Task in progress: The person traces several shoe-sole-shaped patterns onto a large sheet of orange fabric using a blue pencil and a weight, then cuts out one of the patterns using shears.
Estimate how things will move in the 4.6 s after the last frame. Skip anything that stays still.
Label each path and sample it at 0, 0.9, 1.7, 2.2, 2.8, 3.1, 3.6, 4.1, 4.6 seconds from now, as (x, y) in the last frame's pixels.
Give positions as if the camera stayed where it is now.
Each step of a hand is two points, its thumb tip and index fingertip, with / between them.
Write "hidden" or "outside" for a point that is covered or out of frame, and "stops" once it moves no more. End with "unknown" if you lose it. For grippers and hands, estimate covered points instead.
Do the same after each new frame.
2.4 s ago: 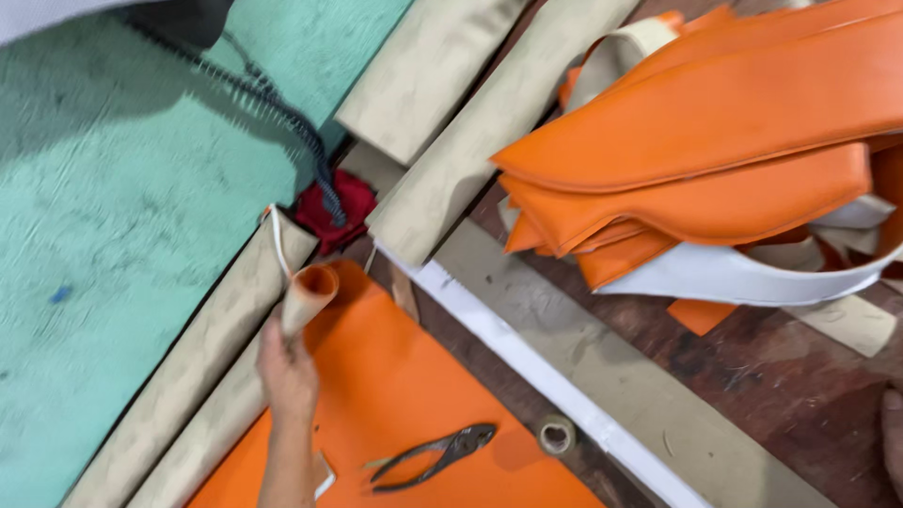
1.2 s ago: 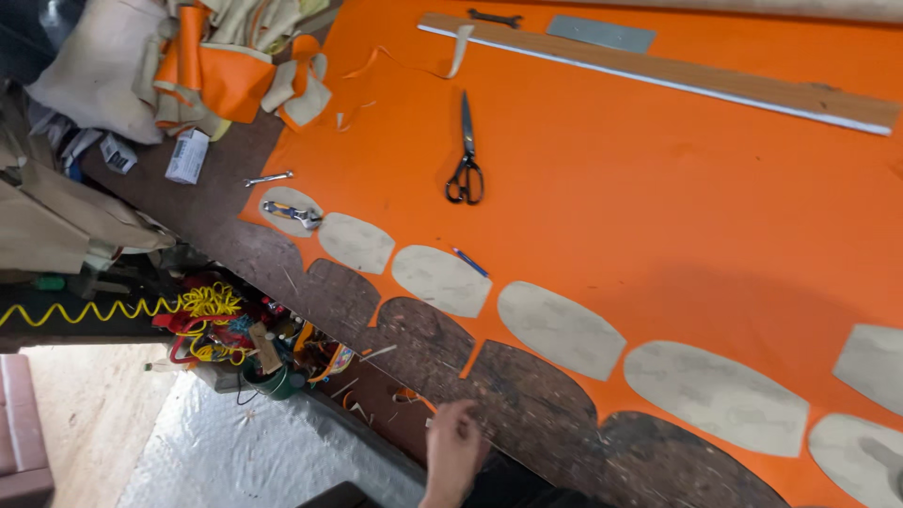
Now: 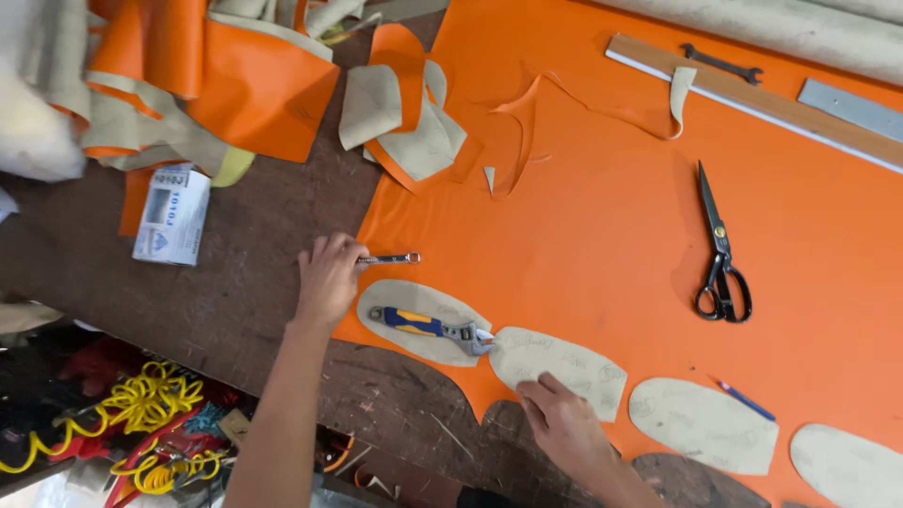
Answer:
black shears: (720, 251) (720, 251) (720, 251) (720, 251) (720, 251) (755, 221) (736, 227) (547, 416) (469, 457)
adjustable wrench with blue and yellow handle: (430, 327) (430, 327) (427, 309) (409, 295) (437, 295) (459, 298) (418, 222) (411, 216) (411, 216)
silver combination wrench: (384, 260) (571, 362) (592, 354) stops
beige sole-shaped pattern: (423, 323) (423, 323) (420, 305) (408, 300) (442, 297) stops
left hand: (358, 264)/(362, 253) (541, 351)/(551, 334) (380, 313)/(380, 278) (371, 309)/(371, 271) (440, 328)/(458, 299) (454, 322)/(466, 297) (411, 239)/(412, 219) (476, 334)/(484, 320) (479, 332)/(487, 319)
right hand: (526, 395)/(523, 387) (664, 434)/(663, 422) (449, 324)/(457, 304) (445, 307)/(448, 287) (735, 311)/(765, 282) (726, 290)/(746, 272) (721, 287)/(752, 276) (555, 489)/(533, 482) outside/(453, 496)

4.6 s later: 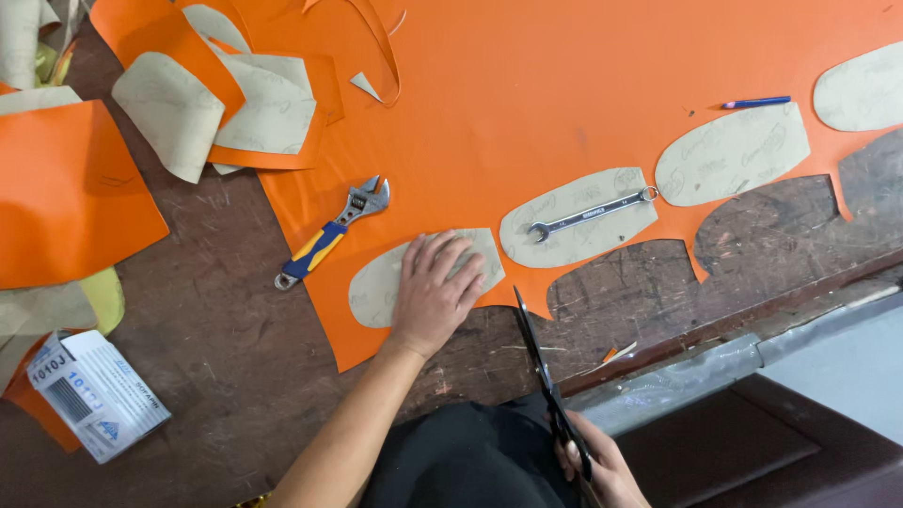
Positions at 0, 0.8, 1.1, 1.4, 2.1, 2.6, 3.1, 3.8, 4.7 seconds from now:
black shears: (546, 381) (535, 360) (528, 341) (525, 329) (585, 270) (586, 223) (574, 218) (537, 210) (497, 205)
left hand: (482, 277)/(480, 259) (482, 277)/(480, 258) (475, 276)/(476, 257) (475, 277)/(474, 260) (480, 272)/(468, 246) (491, 269)/(468, 240) (493, 270)/(460, 244) (490, 273)/(438, 244) (494, 272)/(434, 249)
right hand: (570, 441)/(551, 415) (554, 408)/(541, 389) (544, 391)/(530, 375) (543, 383)/(531, 370) (628, 305)/(619, 312) (659, 238)/(632, 245) (646, 230)/(614, 233) (607, 206)/(594, 214) (580, 177)/(563, 191)

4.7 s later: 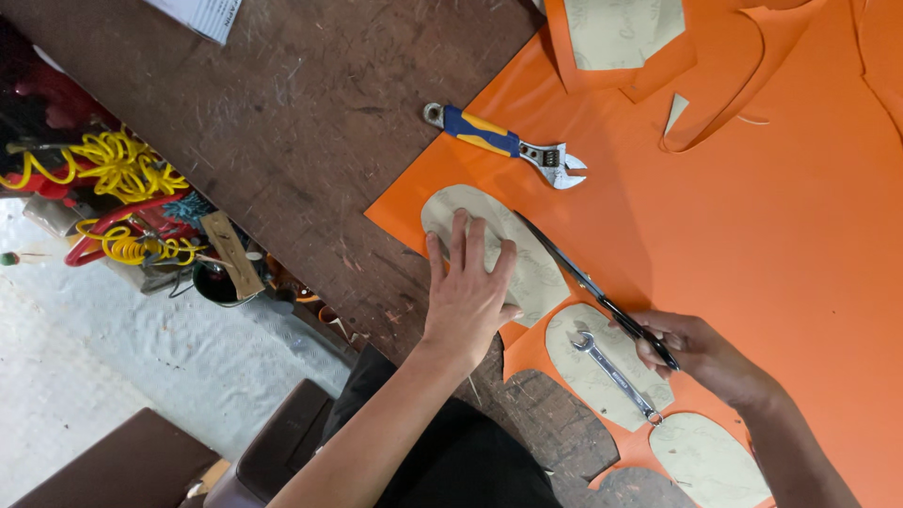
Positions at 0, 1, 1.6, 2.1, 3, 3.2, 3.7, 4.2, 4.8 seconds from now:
black shears: (601, 298) (583, 247) (567, 235) (451, 188) (632, 370) (621, 366) (491, 319) (571, 238) (539, 253)
beige sole-shaped pattern: (494, 254) (494, 254) (494, 254) (494, 254) (490, 239) (433, 169) (322, 208) (358, 228) (291, 187)
small orange fabric piece: hidden hidden hidden hidden (469, 254) (393, 201) (364, 204) (395, 223) (302, 143)
left hand: (516, 315)/(508, 245) (513, 312)/(508, 247) (514, 313)/(509, 247) (514, 317)/(508, 247) (442, 172)/(450, 163) (363, 164)/(358, 149) (363, 267)/(342, 214) (322, 179)/(315, 130) (245, 181)/(202, 139)
right hand: (649, 346)/(621, 333) (652, 289)/(625, 269) (631, 275)/(606, 258) (533, 244)/(502, 226) (632, 412)/(611, 385) (622, 409)/(603, 382) (518, 355)/(503, 335) (554, 292)/(586, 271) (369, 225)/(386, 178)

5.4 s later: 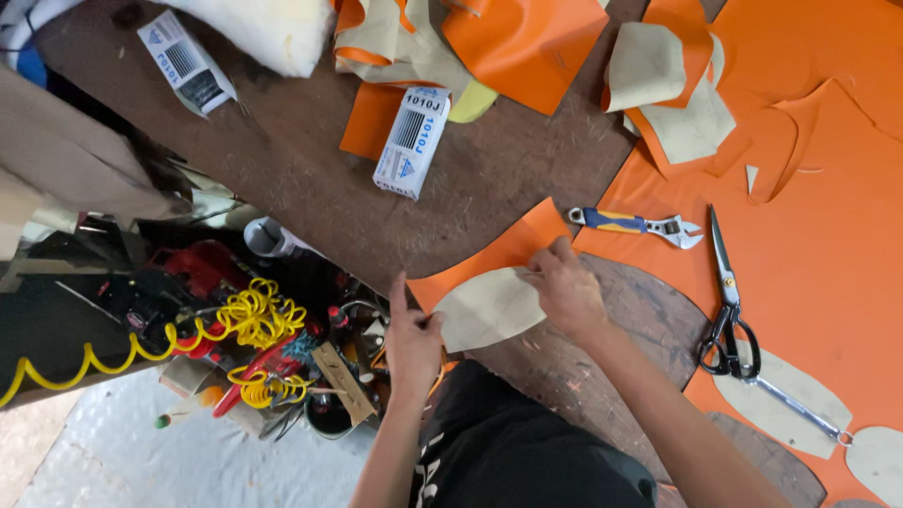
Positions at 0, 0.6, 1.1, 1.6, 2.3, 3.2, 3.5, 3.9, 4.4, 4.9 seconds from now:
black shears: (728, 299) (728, 299) (728, 299) (728, 299) (728, 299) (732, 292) (738, 305) (655, 350) (573, 329) (570, 321)
beige sole-shaped pattern: (492, 308) (481, 304) (477, 298) (480, 293) (492, 252) (517, 280) stops
small orange fabric piece: (491, 270) (485, 270) (483, 266) (480, 264) (478, 225) (493, 238) stops
left hand: (441, 316)/(397, 272) (431, 322)/(392, 293) (437, 335)/(412, 315) (435, 336)/(415, 314) (491, 315)/(487, 311) (512, 286)/(519, 235) (528, 278)/(525, 243) (528, 274)/(524, 245) (529, 271)/(525, 238) (528, 266)/(523, 235)
right hand: (527, 273)/(536, 266) (509, 270)/(512, 258) (510, 267)/(513, 253) (529, 242)/(544, 203) (532, 176)/(537, 131) (725, 352)/(759, 333) (725, 368)/(749, 356) (682, 392)/(662, 391) (604, 385)/(584, 382) (590, 369)/(574, 361)

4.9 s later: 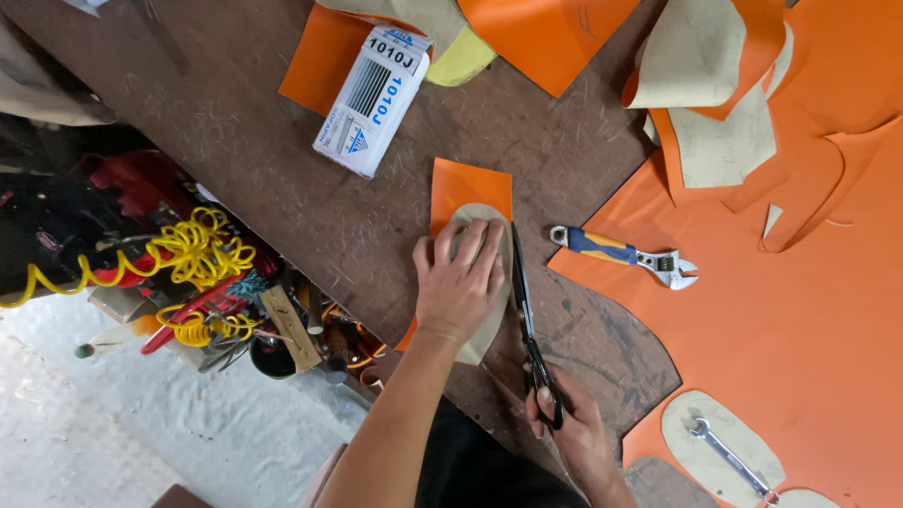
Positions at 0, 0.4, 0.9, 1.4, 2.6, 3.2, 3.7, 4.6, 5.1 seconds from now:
black shears: (529, 336) (543, 338) (568, 318) (589, 298) (596, 227) (607, 209) (650, 308) (594, 430) (610, 424)
beige sole-shaped pattern: (476, 284) (476, 284) (476, 284) (476, 284) (476, 284) (476, 284) (476, 284) (476, 284) (499, 284)
small orange fabric piece: (464, 226) (464, 226) (464, 226) (464, 226) (464, 226) (464, 226) (464, 226) (464, 226) (468, 252)
left hand: (496, 261)/(496, 224) (497, 261)/(495, 223) (498, 259)/(496, 224) (500, 258)/(498, 223) (506, 259)/(499, 220) (508, 259)/(500, 219) (503, 260)/(501, 219) (435, 224)/(416, 192) (481, 310)/(442, 270)
right hand: (541, 389)/(526, 369) (557, 386)/(544, 369) (593, 367)/(578, 348) (636, 338)/(612, 314) (657, 252)/(635, 247) (674, 226)/(651, 212) (717, 340)/(701, 354) (603, 484)/(597, 465) (622, 479)/(614, 458)

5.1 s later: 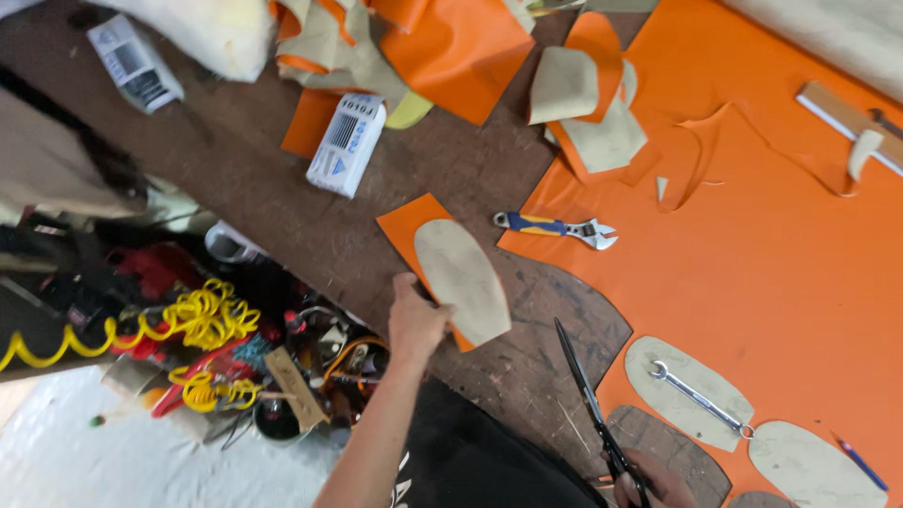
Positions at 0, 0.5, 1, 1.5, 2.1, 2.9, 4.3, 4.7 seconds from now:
black shears: (598, 421) (599, 437) (587, 429) (572, 417) (564, 413) (536, 408) (533, 406) (524, 414)
beige sole-shaped pattern: (463, 281) (473, 299) stops
left hand: (452, 306)/(416, 280) (435, 310)/(426, 287) (478, 326)/(483, 283) (478, 327)/(482, 287) (477, 329)/(480, 287) (475, 323)/(486, 280) (499, 316)/(492, 305) (505, 315)/(496, 304)
right hand: (620, 472)/(612, 458) (645, 481)/(625, 465) (631, 467)/(604, 448) (628, 464)/(600, 434) (611, 455)/(588, 428) (582, 454)/(559, 425) (545, 438)/(535, 421) (534, 433)/(525, 421)

